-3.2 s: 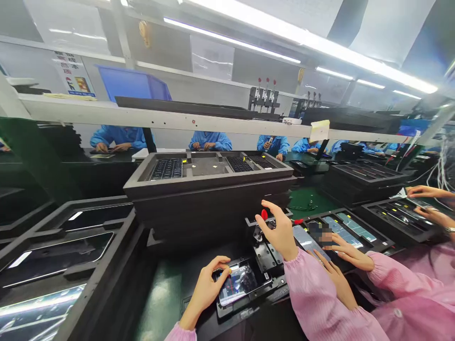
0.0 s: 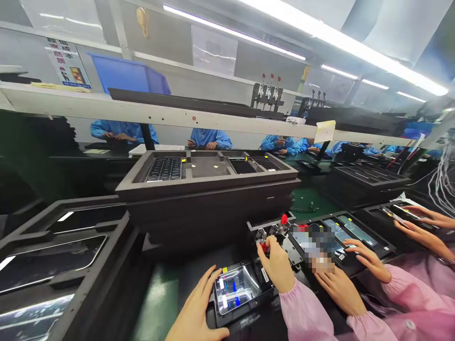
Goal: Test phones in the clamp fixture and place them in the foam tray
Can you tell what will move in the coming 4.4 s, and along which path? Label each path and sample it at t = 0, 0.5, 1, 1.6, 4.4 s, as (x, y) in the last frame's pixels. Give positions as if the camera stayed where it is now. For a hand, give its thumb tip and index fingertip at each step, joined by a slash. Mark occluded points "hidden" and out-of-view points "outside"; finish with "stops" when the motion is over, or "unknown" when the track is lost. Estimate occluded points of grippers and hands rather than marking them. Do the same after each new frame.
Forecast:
smartphone with yellow sticker: (237, 289) (237, 289) (238, 288) (237, 289) (253, 274)
black sliding fixture carriage: (243, 301) (244, 302) (244, 302) (244, 302) (258, 279)
red-handled toggle clamp lever: (264, 246) (265, 247) (265, 247) (267, 220) (267, 220)
left hand: (221, 332)/(220, 271) (220, 331)/(222, 275) (223, 332)/(223, 277) (222, 330)/(228, 277) (230, 143)/(235, 138)
right hand: (260, 245)/(265, 250) (260, 245)/(267, 246) (260, 245)/(267, 242) (291, 229)/(296, 222) unknown

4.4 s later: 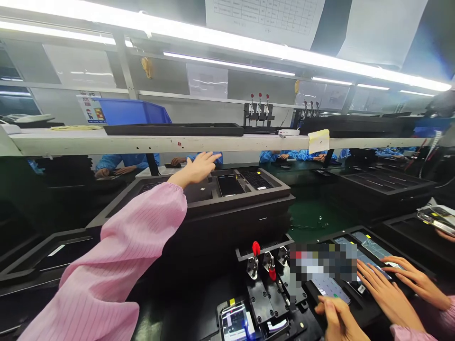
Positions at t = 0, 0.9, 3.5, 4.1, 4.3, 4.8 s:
smartphone with yellow sticker: (236, 324) (239, 336) (254, 316) (257, 324) (258, 323) (250, 327)
black sliding fixture carriage: (242, 332) outside (262, 333) outside (266, 340) outside
red-handled toggle clamp lever: (272, 273) (278, 294) (282, 262) stops
red-handled toggle clamp lever: (299, 255) (299, 255) hidden (290, 269) (290, 267) (297, 253)
left hand: (211, 166)/(218, 160) outside/(224, 303) outside/(238, 296) outside/(246, 293) outside/(246, 293) outside/(236, 302)

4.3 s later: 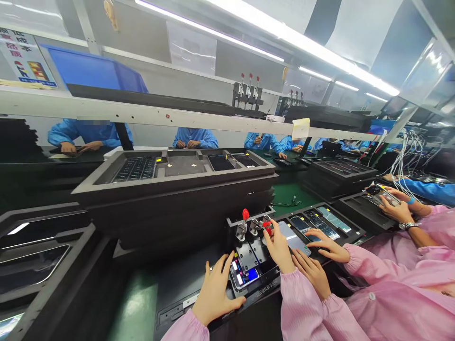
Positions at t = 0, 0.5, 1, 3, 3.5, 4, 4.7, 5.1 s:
smartphone with yellow sticker: (244, 272) (238, 275) (174, 312) hidden (183, 166) stops
smartphone with yellow sticker: (220, 163) (220, 163) (220, 163) hidden (220, 165) (189, 218) (173, 312) (189, 306)
black sliding fixture carriage: (250, 283) (243, 289) (162, 338) (153, 316) stops
red-handled toggle clamp lever: (270, 230) (277, 217) stops
left hand: (238, 298)/(234, 252) (227, 306)/(226, 259) (123, 316)/(121, 294) unknown
right hand: (268, 230)/(271, 219) (288, 232)/(297, 217) (198, 302)/(201, 297) unknown

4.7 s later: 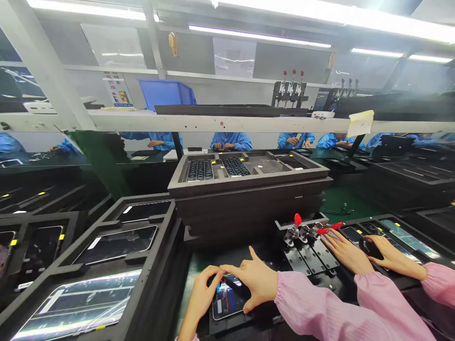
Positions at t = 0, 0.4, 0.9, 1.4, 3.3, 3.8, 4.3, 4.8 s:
smartphone with yellow sticker: (231, 296) (243, 294) (270, 283) (269, 286) hidden hidden hidden (272, 282)
black sliding fixture carriage: (240, 314) (240, 314) (240, 314) (240, 314) hidden hidden hidden (287, 295)
red-handled toggle clamp lever: (298, 220) (298, 220) (298, 216) (299, 219) hidden hidden (298, 239) (294, 247)
left hand: (224, 270)/(227, 275) (237, 271)/(240, 275) (260, 264)/(263, 268) (259, 275)/(260, 282) unknown
right hand: (247, 314)/(223, 266) (262, 311)/(234, 262) (305, 222)/(307, 210) (303, 232)/(302, 213) (288, 146)/(281, 151) (283, 147)/(279, 151) (304, 152)/(295, 150) (292, 249)/(298, 256)

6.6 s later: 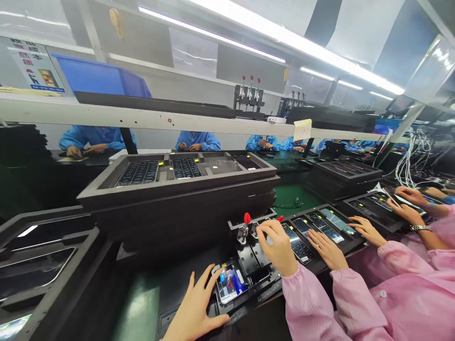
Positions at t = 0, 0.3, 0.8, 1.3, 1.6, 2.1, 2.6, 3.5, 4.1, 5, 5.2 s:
smartphone with yellow sticker: (230, 283) (231, 283) (230, 281) (230, 281) (231, 282) (230, 281) (230, 281) (242, 279) (245, 277) stops
black sliding fixture carriage: (237, 296) (237, 295) (237, 293) (237, 294) (237, 294) (236, 294) (237, 293) (247, 290) (251, 288) stops
red-handled toggle clamp lever: (263, 234) (262, 235) (260, 238) (260, 239) (260, 238) (260, 238) (260, 238) (265, 220) stops
red-handled toggle clamp lever: (280, 219) (280, 219) (280, 219) (280, 219) (280, 219) (280, 219) (280, 219) (280, 219) (272, 232) stops
right hand: (262, 233)/(257, 229) (252, 265)/(258, 241) (270, 246)/(270, 234) (266, 237)/(264, 237) (259, 240)/(259, 241) stops

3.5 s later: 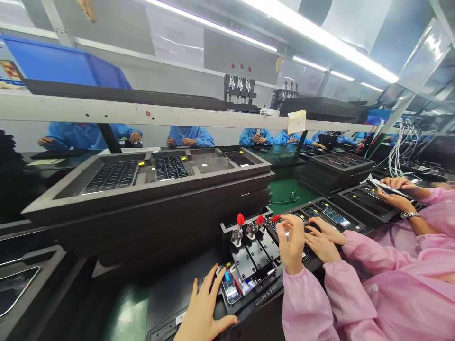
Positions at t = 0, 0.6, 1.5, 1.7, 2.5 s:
red-handled toggle clamp lever: (276, 218) (268, 233) stops
left hand: (229, 313)/(224, 268) (232, 304)/(231, 269) stops

